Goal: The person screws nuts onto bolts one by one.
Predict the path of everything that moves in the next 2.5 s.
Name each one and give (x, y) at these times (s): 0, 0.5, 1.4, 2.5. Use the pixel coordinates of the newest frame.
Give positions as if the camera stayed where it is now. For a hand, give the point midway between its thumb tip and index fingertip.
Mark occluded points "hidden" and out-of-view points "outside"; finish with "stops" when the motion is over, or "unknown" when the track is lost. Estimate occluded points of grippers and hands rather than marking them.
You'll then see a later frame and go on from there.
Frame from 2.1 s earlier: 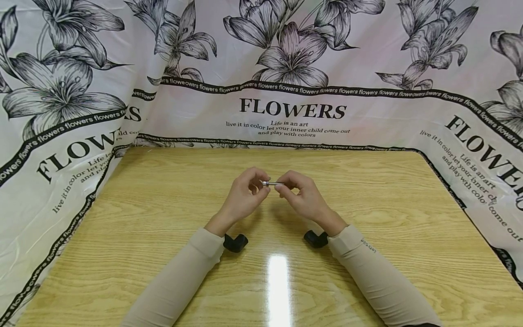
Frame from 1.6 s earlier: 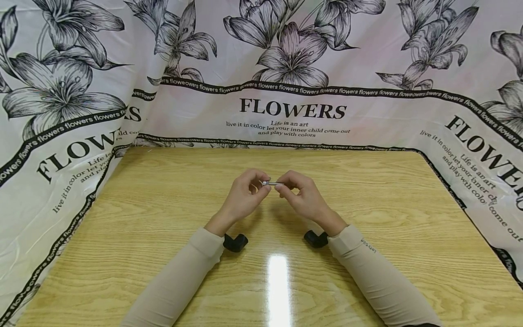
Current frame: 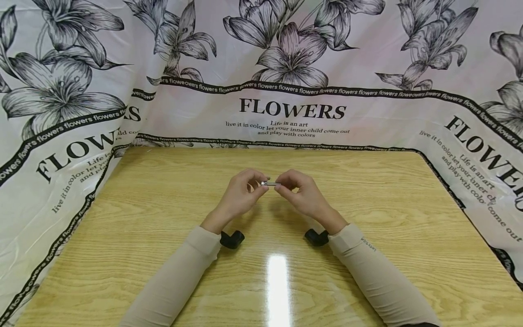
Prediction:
silver bolt: (272, 183) (268, 181) (264, 182) (262, 187)

